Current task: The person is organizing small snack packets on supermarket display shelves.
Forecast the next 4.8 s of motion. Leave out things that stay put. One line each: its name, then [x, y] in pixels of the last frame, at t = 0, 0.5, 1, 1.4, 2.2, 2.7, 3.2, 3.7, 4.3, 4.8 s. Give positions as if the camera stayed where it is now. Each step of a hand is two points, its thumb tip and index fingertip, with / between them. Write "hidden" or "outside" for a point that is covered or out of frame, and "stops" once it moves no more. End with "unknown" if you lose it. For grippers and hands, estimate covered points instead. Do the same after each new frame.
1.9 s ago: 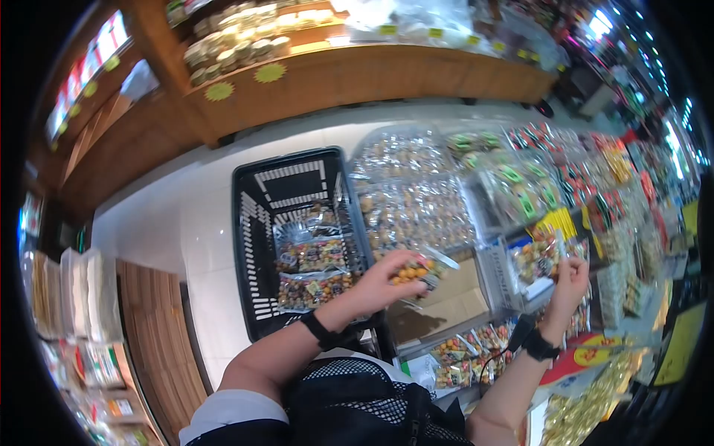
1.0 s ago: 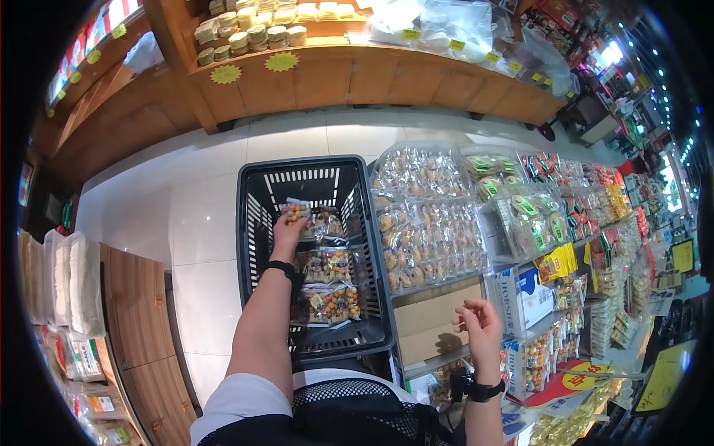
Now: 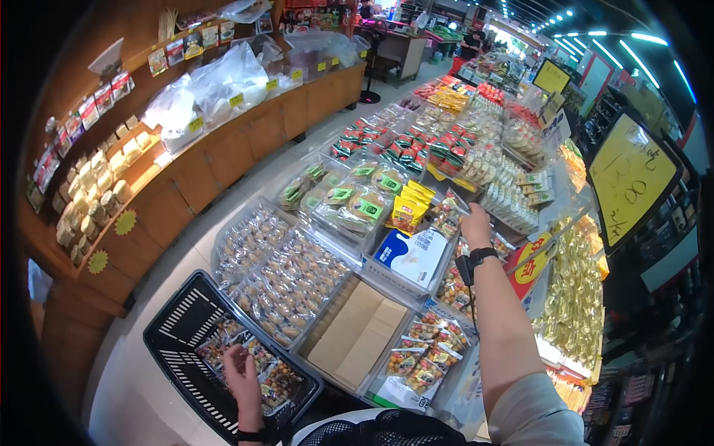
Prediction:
clear packet of colorful candy: [450, 215] [396, 264] [280, 347] [276, 348] [211, 343] [204, 348] stops
clear packet of colorful candy: hidden [457, 209] [447, 207] [464, 204] [213, 338] [206, 345] stops
left hand: [250, 358]/[241, 347] [374, 304]/[359, 277] [289, 354]/[283, 338] [278, 356]/[277, 344] [207, 342]/[207, 344] [207, 346]/[188, 349] [267, 358]/[264, 355] [227, 373]/[202, 360] [209, 402]/[204, 397] [209, 402]/[199, 394]
right hand: [467, 217]/[470, 206] [412, 246]/[411, 248] [462, 207]/[465, 199] [472, 199]/[475, 202] [310, 342]/[306, 338] [333, 319]/[331, 314] [447, 255]/[449, 248] [400, 320]/[404, 312] [278, 392]/[275, 386] [314, 305]/[320, 301]

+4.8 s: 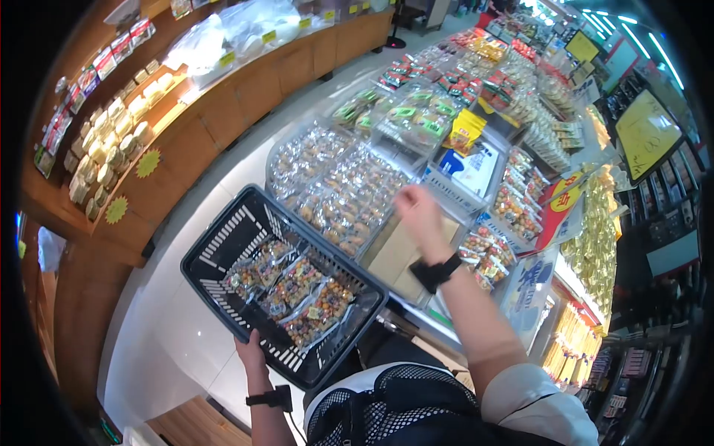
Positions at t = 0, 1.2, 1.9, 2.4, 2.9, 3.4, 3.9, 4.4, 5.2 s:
black shopping basket: [284, 285] [273, 276] stops
yellow snack packet: [461, 138] [423, 207] [388, 242] [354, 269] [331, 294] stops
yellow snack packet: [467, 132] [467, 132] [478, 125] [381, 214] [345, 272] [359, 266] [413, 225] stops
yellow snack packet: [468, 125] [468, 125] [468, 125] [468, 125] [468, 125] [468, 128] [466, 129] [403, 228] [362, 255]
left hand: [255, 330]/[243, 323] [454, 199]/[437, 181] [393, 232]/[388, 228] [353, 257]/[349, 245] [329, 286]/[309, 288] [323, 294]/[302, 289] [318, 293]/[307, 289] [431, 221]/[425, 214] [384, 247]/[382, 242]
right hand: [397, 201]/[401, 197] [460, 181]/[464, 177] [482, 123]/[484, 126] [367, 239]/[370, 237] [387, 239]/[384, 234] [482, 122]/[485, 115] [480, 126]/[481, 124] [438, 179]/[432, 176] [491, 125]/[487, 128]

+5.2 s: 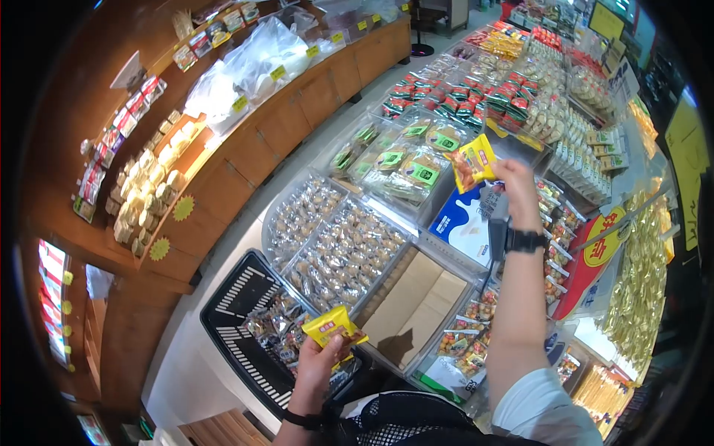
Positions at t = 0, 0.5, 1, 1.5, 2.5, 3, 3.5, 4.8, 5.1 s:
yellow snack packet: [326, 351] [326, 351] [326, 351] [326, 351] [326, 351] [326, 351] [326, 351] [326, 354] [288, 367]
yellow snack packet: [335, 331] [275, 354] [315, 369] [315, 372] [312, 372] [338, 351] [480, 161] [479, 152] [479, 152]
yellow snack packet: [473, 163] [316, 348] [314, 368] [311, 369] [305, 361] [334, 341] [482, 155] [482, 146] [482, 146]
left hand: [339, 336]/[342, 327] [260, 356]/[276, 352] [305, 371]/[305, 365] [304, 375]/[300, 371] [296, 364]/[295, 362] [315, 339]/[314, 335] [317, 332]/[320, 326] [317, 355]/[313, 354] [287, 370]/[285, 368]
right hand: [493, 164]/[489, 168] [325, 333]/[331, 335] [310, 363]/[311, 363] [326, 372]/[324, 362] [315, 356]/[315, 358] [339, 332]/[342, 326] [486, 151]/[491, 150] [337, 312]/[333, 302] [305, 370]/[293, 352]

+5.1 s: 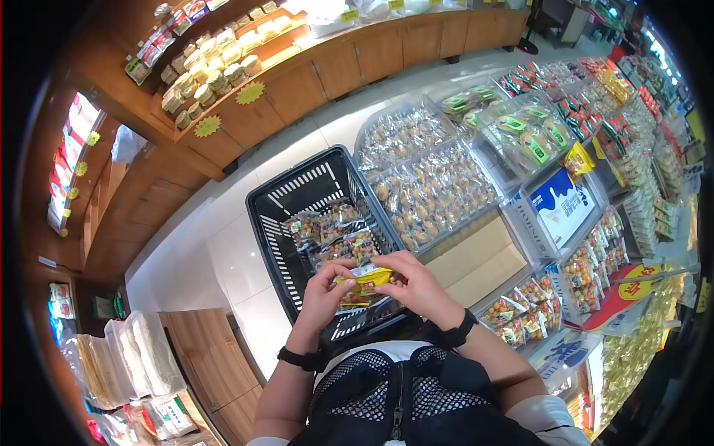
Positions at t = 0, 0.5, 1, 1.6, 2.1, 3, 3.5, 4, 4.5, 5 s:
yellow snack packet: [366, 279] [465, 237] [570, 172] [571, 165] stops
yellow snack packet: [355, 299] [355, 299] [355, 299] [355, 299] [355, 299] [368, 285] [567, 183] [567, 169] stops
left hand: [354, 282]/[352, 279] [375, 272]/[379, 262] [377, 261]/[382, 259] [384, 263]/[387, 261] [356, 275]/[350, 267] [356, 289]/[354, 287] [358, 281]/[359, 281] [373, 281]/[374, 279] [379, 285]/[379, 282] [376, 287]/[376, 281]
right hand: [382, 287]/[378, 263] [487, 227]/[479, 221] [580, 170]/[581, 170] [554, 181]/[559, 167] [556, 172]/[563, 162] [377, 296]/[379, 274] [575, 189]/[575, 186] [567, 172]/[571, 180] [572, 169]/[574, 176] [584, 182]/[589, 182]

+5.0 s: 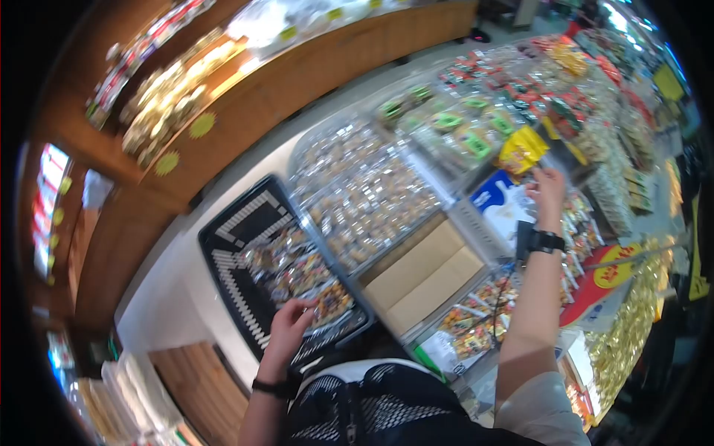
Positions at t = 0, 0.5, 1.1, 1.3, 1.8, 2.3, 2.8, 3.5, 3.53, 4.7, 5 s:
clear packet of colorful candy: [332, 301] [332, 301] [316, 295] [312, 308] [344, 317] [362, 305] [323, 298] [350, 315] [340, 316] [551, 170] [551, 171]
clear packet of colorful candy: hidden hidden hidden [277, 279] [307, 270] [302, 267] [327, 283] [354, 308] [343, 310] [553, 167] [553, 167]
left hand: [314, 312]/[314, 307] [317, 300]/[306, 293] [299, 288]/[300, 292] [290, 301]/[291, 303] [305, 271]/[299, 270] [300, 269]/[298, 271] [296, 297]/[306, 277] [339, 342]/[333, 296] [341, 341]/[335, 295] [336, 301]/[334, 289] [337, 298]/[334, 285]

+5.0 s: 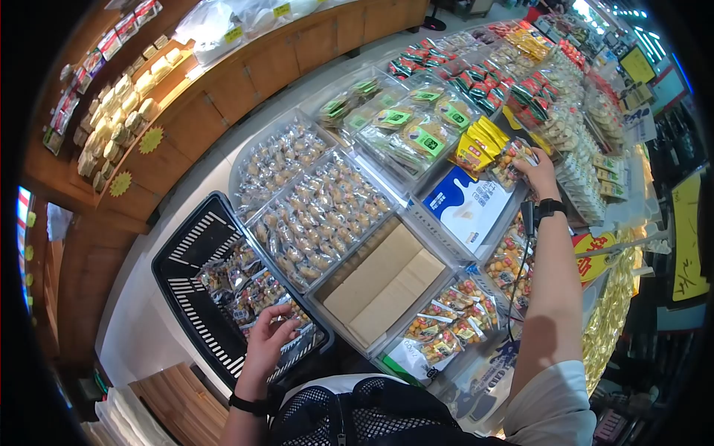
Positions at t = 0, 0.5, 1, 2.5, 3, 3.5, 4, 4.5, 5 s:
clear packet of colorful candy: [290, 318] [290, 318] [295, 313] [259, 355] [245, 349] [279, 350] [513, 190] [501, 183] [497, 185]
left hand: [292, 323]/[288, 310] [269, 314]/[262, 304] [295, 300]/[288, 293] [244, 343]/[246, 340] [245, 370]/[239, 334] [292, 374]/[266, 327] [293, 339]/[276, 311] [286, 328]/[275, 307] [270, 323]/[264, 307]
right hand: [515, 161]/[530, 150] [530, 149]/[543, 131] [317, 308]/[310, 293] [260, 355]/[259, 343] [248, 350]/[253, 338] [278, 368]/[270, 325] [515, 189]/[523, 171] [499, 185]/[518, 164] [485, 201]/[503, 165]

